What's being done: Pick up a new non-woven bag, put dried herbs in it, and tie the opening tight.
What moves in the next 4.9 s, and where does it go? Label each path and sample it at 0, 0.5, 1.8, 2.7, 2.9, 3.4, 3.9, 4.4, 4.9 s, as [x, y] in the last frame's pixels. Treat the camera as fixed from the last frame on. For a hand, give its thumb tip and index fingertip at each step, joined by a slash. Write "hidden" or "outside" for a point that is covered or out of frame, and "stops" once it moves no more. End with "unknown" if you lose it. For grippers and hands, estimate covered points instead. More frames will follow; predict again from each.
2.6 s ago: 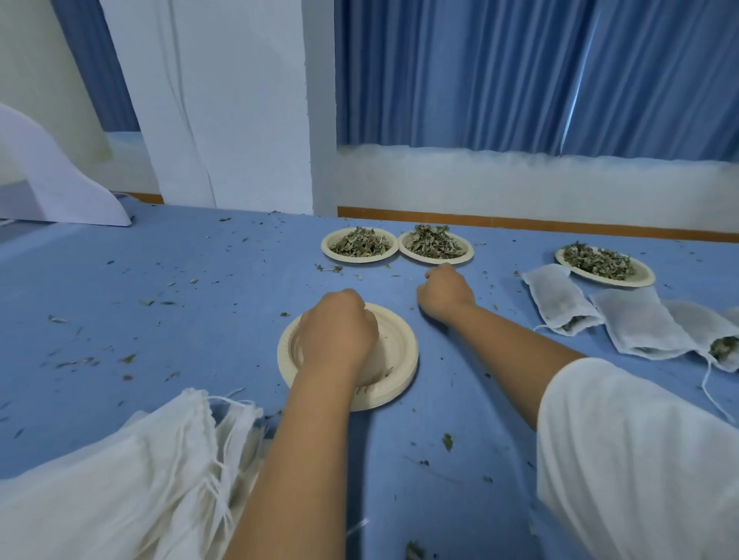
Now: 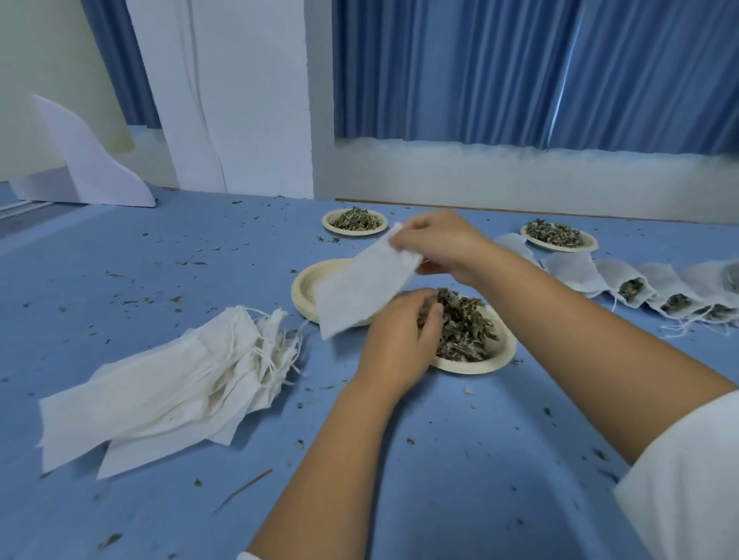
white non-woven drawstring bag: [364, 283] [377, 268] [415, 281] [420, 284] [420, 278] [425, 299] [432, 304] [422, 304] [431, 301]
clump of dried herbs: hidden hidden [450, 311] [460, 277] [469, 260] [447, 281] [450, 289] [438, 288] [449, 291]
left hand: [436, 302]/[438, 291] [437, 270]/[424, 269] [401, 266]/[402, 272] [407, 276]/[408, 276] [406, 272]/[409, 274] [419, 271]/[435, 277] [432, 276]/[447, 274] [417, 278]/[431, 276] [426, 274]/[436, 275]
right hand: [395, 243]/[396, 246] [432, 258]/[434, 266] [444, 317]/[442, 306] [455, 274]/[452, 263] [470, 255]/[467, 244] [452, 270]/[449, 266] [445, 286]/[449, 281] [434, 283]/[432, 280] [439, 287]/[444, 285]

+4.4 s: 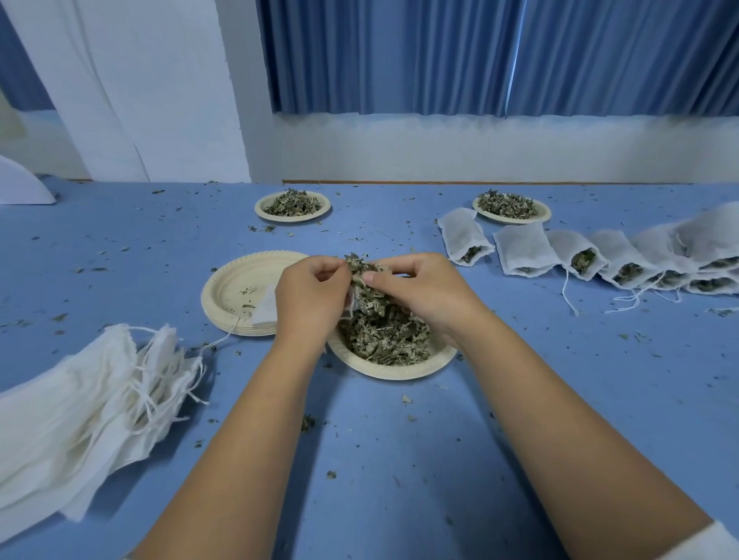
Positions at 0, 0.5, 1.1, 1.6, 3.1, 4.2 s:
white non-woven drawstring bag: [350, 300] [360, 297] [359, 302] [370, 296] [363, 293] [373, 297]
clump of dried herbs: [365, 281] [380, 283] [374, 296] [392, 292] [382, 283] [390, 277]
left hand: [342, 270]/[357, 267] [352, 266]/[363, 265] [338, 279]/[351, 274] [364, 265]/[374, 267] [358, 265]/[365, 268] [363, 269]/[375, 273]
right hand: [359, 276]/[358, 272] [368, 279]/[373, 276] [368, 274]/[365, 297] [373, 287]/[376, 273] [365, 278]/[369, 277] [375, 281]/[374, 267]

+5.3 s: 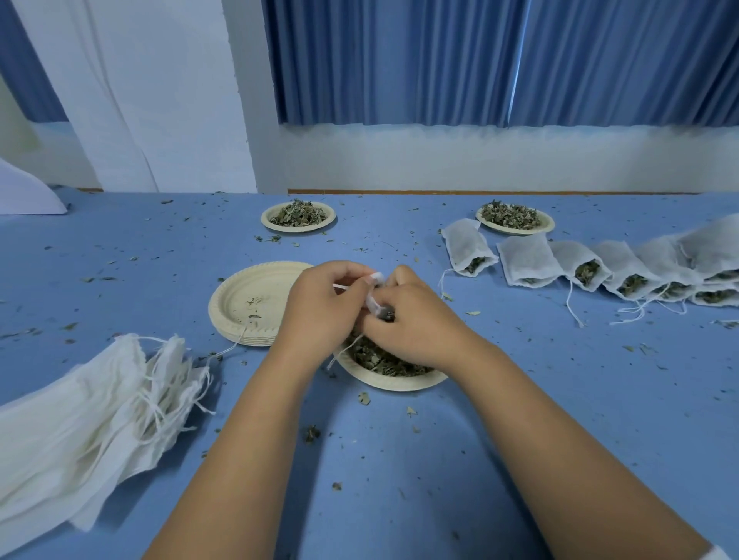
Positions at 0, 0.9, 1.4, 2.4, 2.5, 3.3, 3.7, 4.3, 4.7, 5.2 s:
white non-woven drawstring bag: [376, 298] [358, 294] [307, 270] [363, 305] [362, 307] [372, 311] [374, 304] [381, 298] [380, 307] [336, 270]
clump of dried herbs: [386, 312] [353, 282] [306, 247] hidden hidden hidden hidden hidden hidden hidden
clump of dried herbs: hidden hidden [401, 331] [387, 274] [384, 281] [380, 295] [385, 295] [386, 286] [365, 273] [336, 254]
left hand: [369, 275]/[379, 278] [339, 268]/[351, 271] [276, 237]/[294, 239] [347, 274]/[357, 281] [349, 277]/[362, 280] [359, 283]/[371, 285] [366, 276]/[377, 280] [355, 274]/[363, 280] [373, 281]/[381, 288] [306, 243]/[316, 248]
right hand: [356, 315]/[367, 329] [390, 299]/[375, 292] [380, 358]/[372, 302] [379, 279]/[382, 266] [374, 287]/[372, 273] [380, 290]/[374, 286] [379, 293]/[378, 290] [406, 284]/[389, 281] [380, 299]/[377, 313] [359, 361]/[353, 322]

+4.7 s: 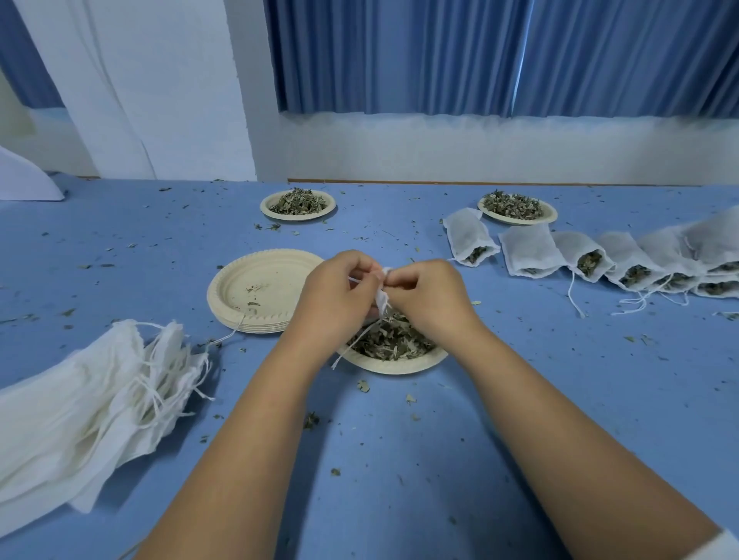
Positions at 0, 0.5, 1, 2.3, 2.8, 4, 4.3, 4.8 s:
white non-woven drawstring bag: [380, 294] [336, 257] [354, 269] [372, 297] [395, 291] [380, 304] [379, 296] [354, 278]
clump of dried herbs: [365, 260] [336, 241] [353, 259] hidden hidden hidden hidden hidden
clump of dried herbs: hidden [372, 327] [395, 277] [391, 278] [398, 277] hidden hidden [354, 262]
left hand: [373, 269]/[382, 276] [306, 229]/[316, 234] [329, 245]/[336, 250] [361, 274]/[372, 277] [389, 288]/[392, 295] [375, 273]/[381, 280] [374, 271]/[383, 278] [323, 251]/[335, 258]
right hand: [381, 287]/[378, 301] [358, 349]/[353, 310] [393, 277]/[394, 268] [377, 281]/[388, 276] [394, 302]/[390, 302] [380, 284]/[387, 292] [381, 295]/[378, 308] [375, 305]/[388, 275]

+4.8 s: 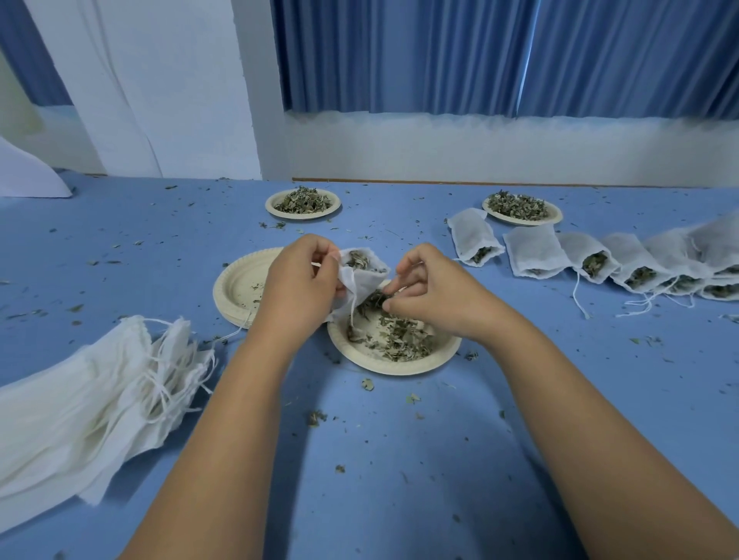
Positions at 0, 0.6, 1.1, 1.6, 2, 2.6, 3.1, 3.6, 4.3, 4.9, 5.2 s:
white non-woven drawstring bag: [359, 277] [357, 277] [358, 277] [371, 287] [305, 309] [381, 290] [382, 290] [382, 296] [379, 280] [357, 267] [381, 289]
clump of dried herbs: hidden [393, 328] [391, 332] [410, 267] [406, 287] [388, 280] hidden hidden hidden hidden hidden
left hand: [329, 250]/[341, 257] [326, 249]/[337, 256] [331, 250]/[341, 257] [362, 257]/[369, 264] [389, 280]/[393, 285] [371, 264]/[377, 269] [375, 265]/[384, 272] [375, 261]/[381, 269] [359, 251]/[369, 256] [328, 235]/[338, 241] [369, 255]/[375, 261]
right hand: [380, 304]/[393, 274] [383, 354]/[365, 321] [379, 348]/[366, 326] [393, 267]/[394, 257] [394, 301]/[389, 306] [386, 272]/[377, 267] [378, 279]/[377, 284] [379, 276]/[379, 280] [374, 301]/[390, 298] [411, 269]/[418, 270] [382, 260]/[387, 261]

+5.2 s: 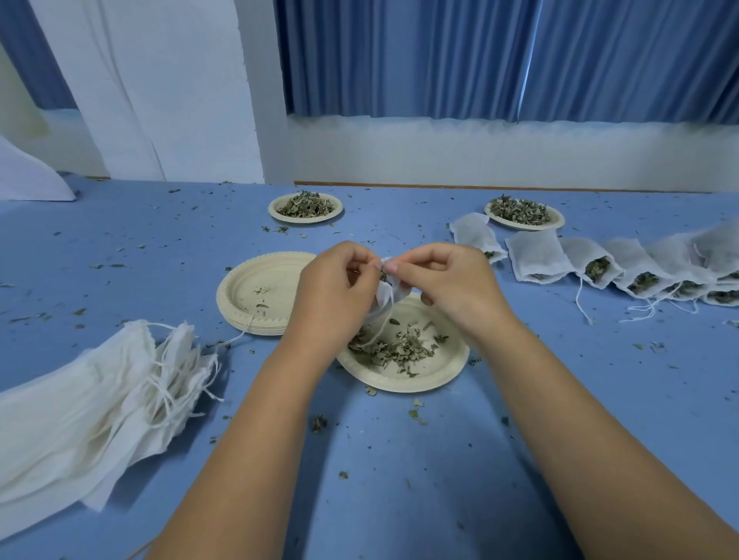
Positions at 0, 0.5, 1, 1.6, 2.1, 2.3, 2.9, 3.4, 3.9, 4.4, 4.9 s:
white non-woven drawstring bag: [385, 294] [362, 269] [340, 258] [351, 264] [362, 273] [369, 281] [374, 288] [381, 301] [381, 292] [380, 288] [398, 297]
clump of dried herbs: hidden [397, 347] [387, 339] [379, 350] [394, 323] [417, 279] [397, 248] [399, 289] hidden hidden hidden
left hand: [372, 260]/[379, 266] [337, 238]/[347, 243] [314, 225]/[325, 227] [327, 233]/[338, 239] [341, 244]/[349, 250] [352, 251]/[360, 260] [368, 254]/[375, 258] [375, 264]/[385, 269] [371, 260]/[381, 270] [369, 259]/[381, 266] [393, 268]/[401, 278]
right hand: [385, 266]/[390, 266] [404, 263]/[392, 258] [365, 357]/[360, 354] [366, 368]/[352, 346] [375, 331]/[372, 325] [402, 279]/[401, 271] [389, 249]/[388, 235] [392, 298]/[378, 296] [385, 278]/[386, 283] [377, 268]/[379, 264] [395, 293]/[396, 294]

